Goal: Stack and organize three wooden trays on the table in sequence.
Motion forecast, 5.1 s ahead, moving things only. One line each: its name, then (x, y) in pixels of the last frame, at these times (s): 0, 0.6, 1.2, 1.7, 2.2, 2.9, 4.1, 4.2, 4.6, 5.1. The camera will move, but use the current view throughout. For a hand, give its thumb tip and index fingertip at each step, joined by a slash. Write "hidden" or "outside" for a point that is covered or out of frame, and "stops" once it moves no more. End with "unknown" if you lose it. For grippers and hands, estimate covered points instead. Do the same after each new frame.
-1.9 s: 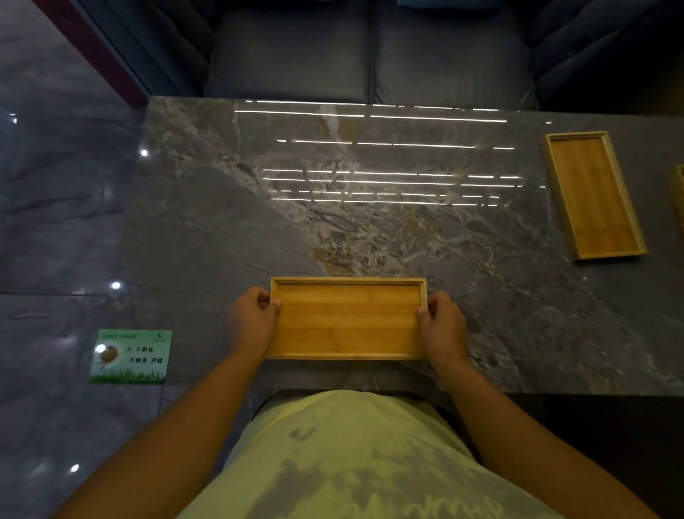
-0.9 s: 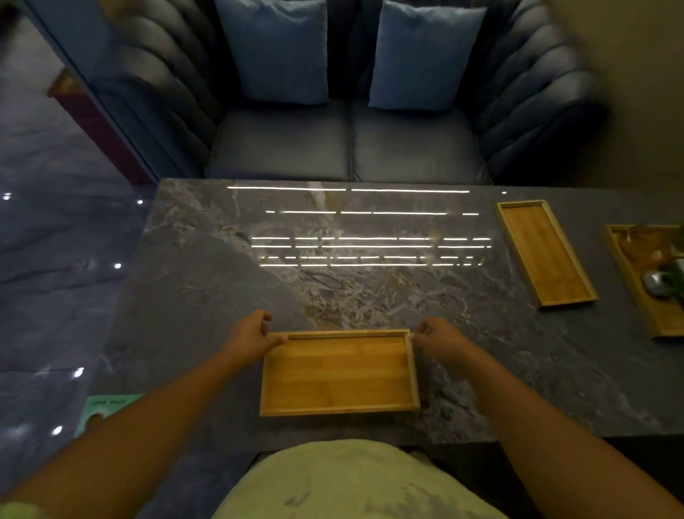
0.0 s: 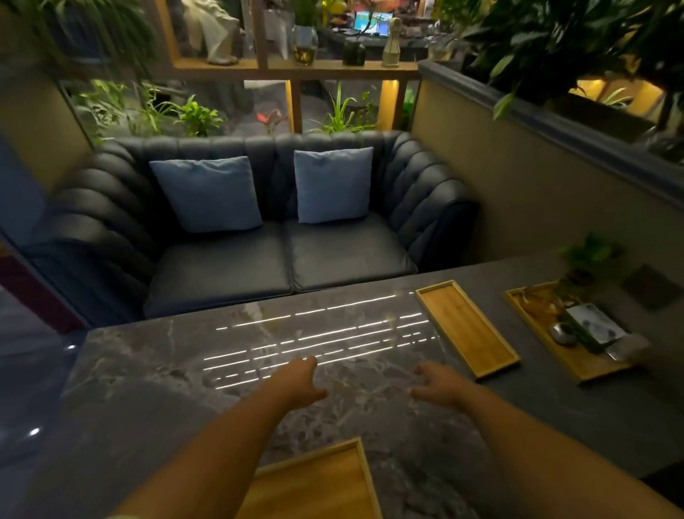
rectangular bamboo tray: (466, 327) (466, 327) (469, 328) (466, 330) (472, 307) (456, 283) (283, 344) (282, 349) (264, 365) (281, 446)
left hand: (329, 390)/(315, 358) (443, 348)/(426, 331) (458, 326)/(446, 323) (451, 330)/(442, 323) (453, 312)/(437, 297) (434, 287)/(419, 269) (244, 351)/(250, 340) (243, 354)/(246, 345) (248, 394)/(239, 381) (262, 484)/(260, 465)
right hand: (408, 392)/(415, 375) (489, 351)/(486, 336) (490, 330)/(491, 327) (486, 326)/(482, 321) (492, 304)/(488, 296) (486, 284)/(477, 266) (316, 334)/(309, 311) (315, 329)/(316, 315) (342, 372)/(330, 374) (339, 450)/(338, 442)

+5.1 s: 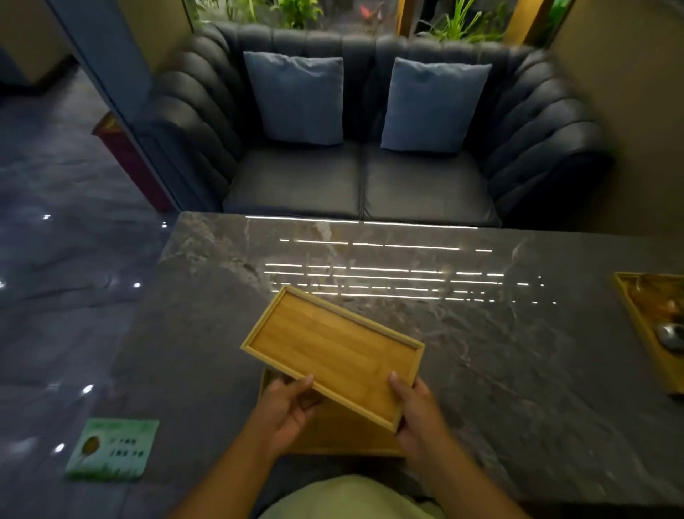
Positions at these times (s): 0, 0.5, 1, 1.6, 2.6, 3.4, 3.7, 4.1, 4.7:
rectangular bamboo tray: (335, 355) (343, 414) (337, 432) (333, 416) (334, 410) (335, 408) (316, 390) (254, 352) (183, 326)
left hand: (313, 381)/(314, 364) (272, 408)/(276, 396) (260, 410)/(258, 408) (262, 393)/(257, 398) (265, 390)/(259, 396) (258, 417)/(260, 401) (243, 408)/(250, 398) (189, 389)/(196, 383) (152, 392)/(150, 368)
right hand: (387, 375)/(387, 368) (408, 419)/(401, 404) (409, 423)/(404, 420) (408, 407)/(402, 418) (405, 398)/(405, 398) (402, 418)/(397, 425) (383, 389)/(380, 400) (317, 328)/(318, 339) (226, 273)/(232, 281)

